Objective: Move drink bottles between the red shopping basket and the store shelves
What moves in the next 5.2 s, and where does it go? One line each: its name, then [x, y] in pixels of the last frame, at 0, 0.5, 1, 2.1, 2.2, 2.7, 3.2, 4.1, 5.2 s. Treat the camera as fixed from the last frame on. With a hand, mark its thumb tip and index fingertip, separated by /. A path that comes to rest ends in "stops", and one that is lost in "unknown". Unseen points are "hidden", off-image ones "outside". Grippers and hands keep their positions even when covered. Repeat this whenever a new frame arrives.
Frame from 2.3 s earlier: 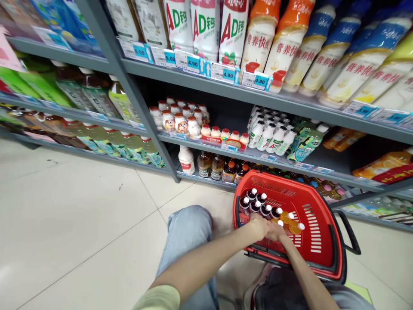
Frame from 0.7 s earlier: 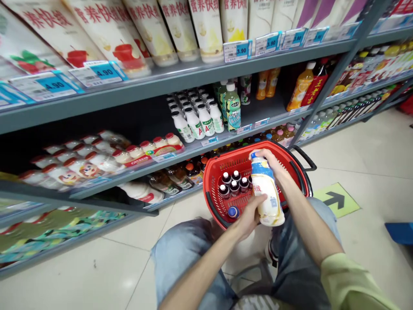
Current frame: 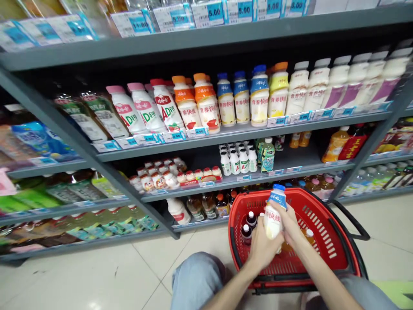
blue-capped white milk drink bottle: [274, 213] [280, 211] [279, 210] [283, 221] [283, 221] [280, 218] [278, 212] [299, 218] [289, 154]
left hand: [280, 234]/[271, 223] [288, 235]/[274, 218] [282, 231]/[271, 214] [286, 226]/[280, 222] [285, 224]/[280, 222] [281, 219]/[282, 221] [280, 223]/[272, 211] [284, 240]/[279, 223] unknown
right hand: [269, 202]/[272, 204] [279, 198]/[279, 201] [281, 193]/[281, 197] [295, 193]/[279, 193] [295, 193]/[279, 193] [293, 194]/[280, 192] [294, 191]/[286, 193] [298, 197]/[301, 200] [266, 145]/[288, 137]

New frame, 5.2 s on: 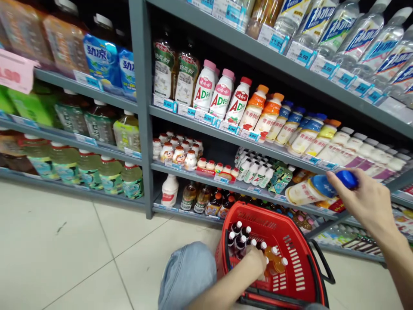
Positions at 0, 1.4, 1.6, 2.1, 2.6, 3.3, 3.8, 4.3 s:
blue-capped white milk drink bottle: [318, 189] [295, 130] [293, 129] [289, 129] [291, 130] stops
right hand: [329, 176]/[340, 177] [304, 112]/[314, 106] [301, 107]/[309, 106] [285, 112]/[303, 105] [293, 109]/[309, 106] [291, 118]/[317, 106] [282, 235]/[278, 236] [292, 271]/[287, 264]

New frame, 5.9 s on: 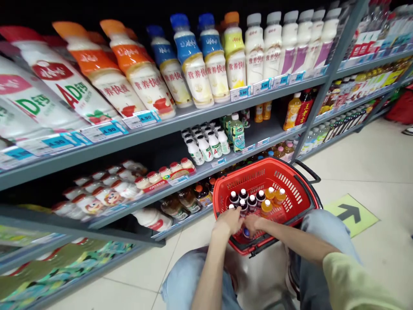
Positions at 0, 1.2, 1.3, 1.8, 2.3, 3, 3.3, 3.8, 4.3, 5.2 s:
blue-capped white milk drink bottle: [247, 231] [251, 193] [253, 195] [260, 201] [259, 202] [263, 198] [265, 198] [267, 198] [271, 190] [262, 205]
left hand: [242, 219]/[241, 213] [252, 219]/[242, 198] [257, 222]/[243, 201] [270, 237]/[249, 206] [259, 226]/[253, 208] [257, 224]/[260, 208] [260, 224]/[265, 208] [259, 224]/[266, 201] [271, 216]/[278, 209] [276, 233]/[280, 224]

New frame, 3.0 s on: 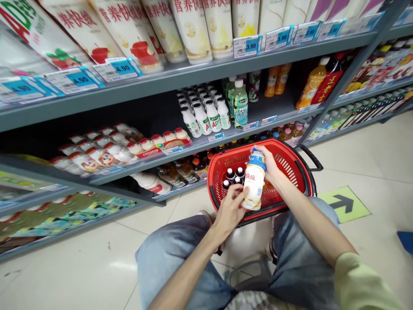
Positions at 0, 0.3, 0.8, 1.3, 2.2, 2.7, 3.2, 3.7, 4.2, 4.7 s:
blue-capped white milk drink bottle: [254, 179] [257, 179] [258, 179] [264, 173] [255, 185] [242, 188] [238, 113] outside outside outside
left hand: [244, 202]/[250, 188] [247, 203]/[254, 189] [246, 203]/[257, 183] [259, 197]/[268, 192] [262, 212]/[268, 205] [249, 220]/[249, 220] [257, 220]/[258, 213] [253, 226]/[252, 209] [249, 222]/[247, 205] [255, 220]/[252, 205]
right hand: [254, 145]/[254, 151] [255, 145]/[254, 151] [255, 144]/[255, 151] [266, 136]/[261, 145] [240, 168]/[247, 167] [233, 171]/[240, 171] [223, 87]/[240, 79] unknown

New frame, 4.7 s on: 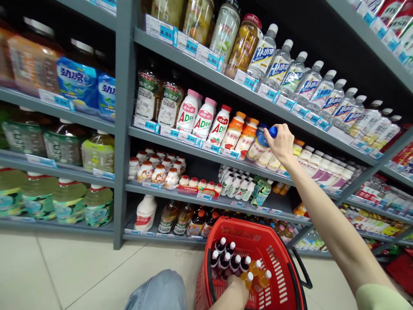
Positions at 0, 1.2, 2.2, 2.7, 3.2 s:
left hand: outside/[246, 303] [245, 302]/[245, 295] outside/[245, 294] stops
right hand: [265, 130]/[272, 128] [261, 125]/[265, 123] [272, 124]/[274, 126] [272, 134]/[276, 131] [285, 134]/[289, 131]

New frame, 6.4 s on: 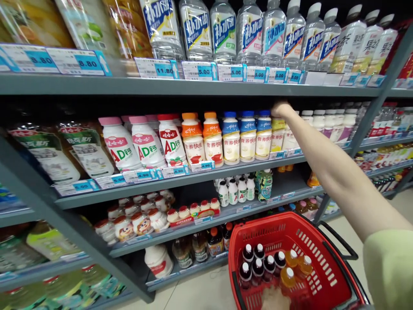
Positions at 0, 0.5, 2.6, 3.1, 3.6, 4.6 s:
white-capped orange drink bottle: [288, 279] [288, 279] [288, 279] hidden hidden [289, 255]
right hand: [270, 113]/[273, 109] [314, 205]/[306, 194] [306, 308]/[306, 305] [303, 275]/[290, 271] [290, 272]/[286, 273] [306, 256]/[304, 242]

